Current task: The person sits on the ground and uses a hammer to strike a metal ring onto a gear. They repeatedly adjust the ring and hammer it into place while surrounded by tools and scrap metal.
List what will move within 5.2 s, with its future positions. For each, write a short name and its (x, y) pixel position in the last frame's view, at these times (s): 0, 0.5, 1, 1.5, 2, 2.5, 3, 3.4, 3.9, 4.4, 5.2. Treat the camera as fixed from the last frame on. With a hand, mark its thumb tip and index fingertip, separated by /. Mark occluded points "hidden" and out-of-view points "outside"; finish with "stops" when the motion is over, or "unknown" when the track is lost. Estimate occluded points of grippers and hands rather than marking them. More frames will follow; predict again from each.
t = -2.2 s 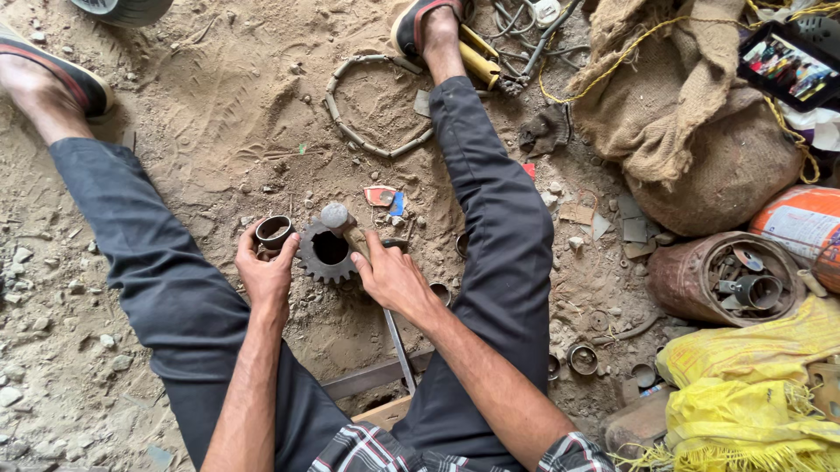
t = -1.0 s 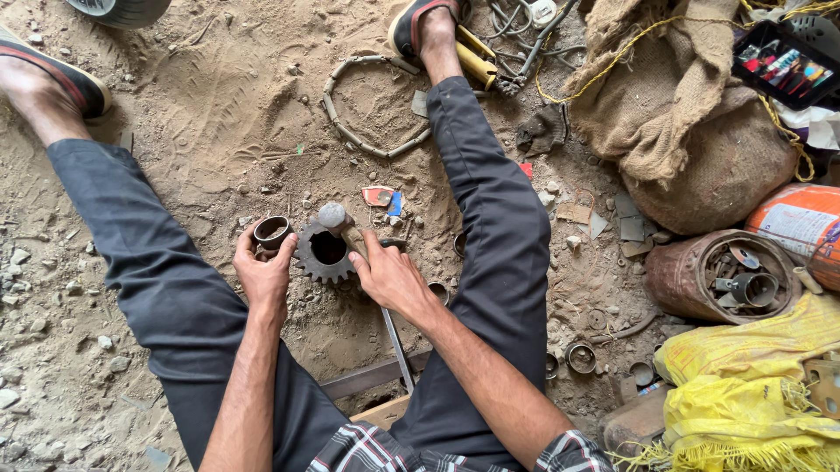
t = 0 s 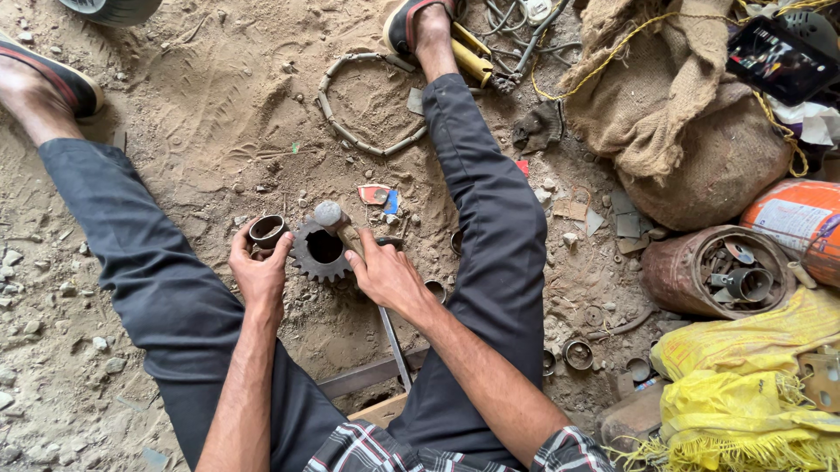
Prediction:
left hand: (292, 237)/(260, 221) (286, 234)/(249, 225) (282, 231)/(254, 223) (271, 225)/(266, 225) (265, 229)/(256, 220) (260, 228)/(258, 218) (267, 228)/(258, 216) (259, 225)/(258, 219) (268, 227)/(254, 212) (251, 223)/(259, 217) (281, 229)/(259, 215)

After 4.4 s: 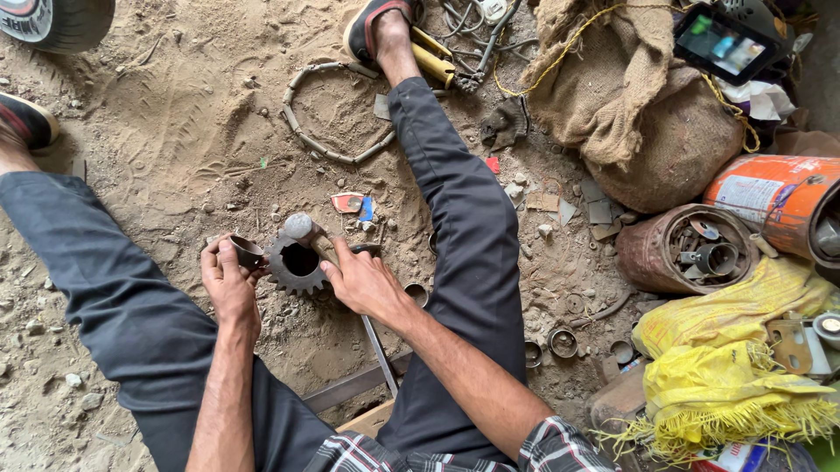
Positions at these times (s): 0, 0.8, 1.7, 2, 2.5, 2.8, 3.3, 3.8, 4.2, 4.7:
metal ring: (244, 252) (238, 245) (261, 252) (259, 257) (259, 268) (254, 274) stops
hammer with wooden handle: (312, 237) (312, 238) (309, 245) (295, 254) (290, 257) (281, 261) stops
left hand: (223, 244)/(231, 238) (254, 247)/(232, 236) (277, 258)/(257, 252) (274, 262)/(262, 254) (281, 269)/(266, 254) (278, 269)/(266, 253) (279, 269)/(268, 253) (283, 272)/(265, 251) (281, 271)/(268, 252) (277, 268)/(270, 253)
right hand: (325, 263)/(337, 244) (325, 263)/(336, 245) (321, 270)/(332, 258) (308, 275)/(318, 258) (303, 280)/(308, 249) (299, 284)/(302, 253) (299, 285)/(305, 253) (301, 286)/(307, 252) (298, 287)/(303, 252) (294, 284)/(299, 257)

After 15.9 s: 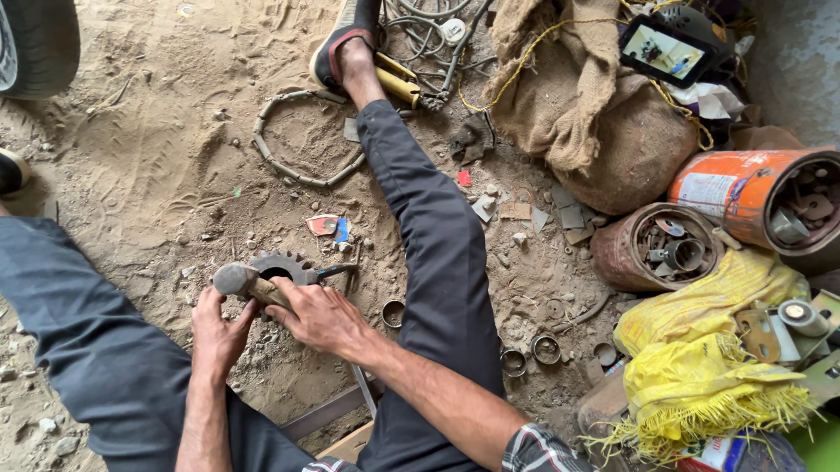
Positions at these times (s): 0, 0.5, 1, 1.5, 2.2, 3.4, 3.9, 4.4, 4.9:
hammer with wooden handle: (252, 285) (247, 293) (241, 299) (247, 295) (241, 297) (247, 303) (246, 299) (245, 298) (234, 311)
right hand: (268, 310)/(275, 281) (262, 318)/(265, 283) (256, 321)/(263, 290) (266, 319)/(271, 285) (255, 321)/(261, 290) (263, 327)/(261, 290) (262, 322)/(264, 286) (264, 321)/(262, 288) (252, 334)/(253, 298)

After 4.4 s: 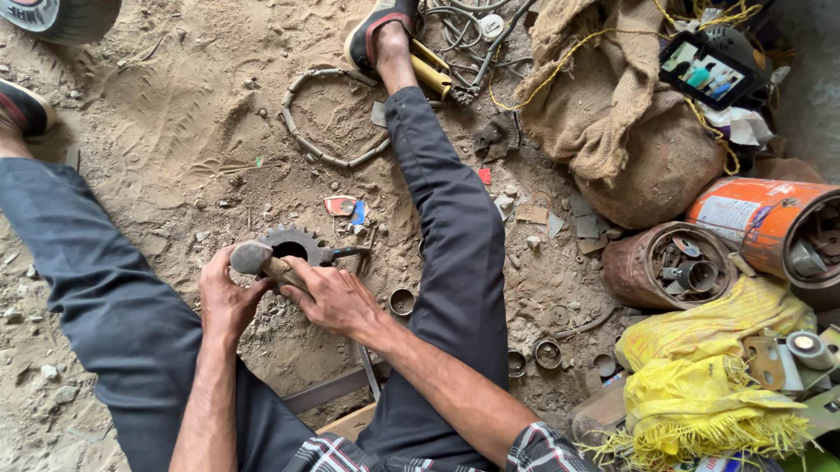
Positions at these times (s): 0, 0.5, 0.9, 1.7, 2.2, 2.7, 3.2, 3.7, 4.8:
metal ring: hidden (260, 256) (259, 255) (259, 254) (258, 251) (249, 262) (241, 274) (233, 280) (220, 272)
hammer with wooden handle: (268, 265) (256, 276) (257, 274) (255, 276) (257, 273) (268, 274) (304, 253) (301, 246) (297, 241)
left hand: (274, 280)/(248, 250) (265, 276)/(254, 248) (264, 273)/(253, 247) (259, 273)/(251, 244) (265, 273)/(249, 243) (275, 280)/(241, 252) (265, 282)/(223, 254) (267, 277)/(196, 255) (210, 276)/(206, 258)
right hand: (284, 290)/(285, 257) (272, 301)/(275, 266) (270, 298)/(273, 266) (271, 300)/(287, 279) (271, 296)/(289, 276) (283, 294)/(291, 279) (311, 276)/(322, 251) (310, 274)/(319, 248) (309, 277)/(318, 242)

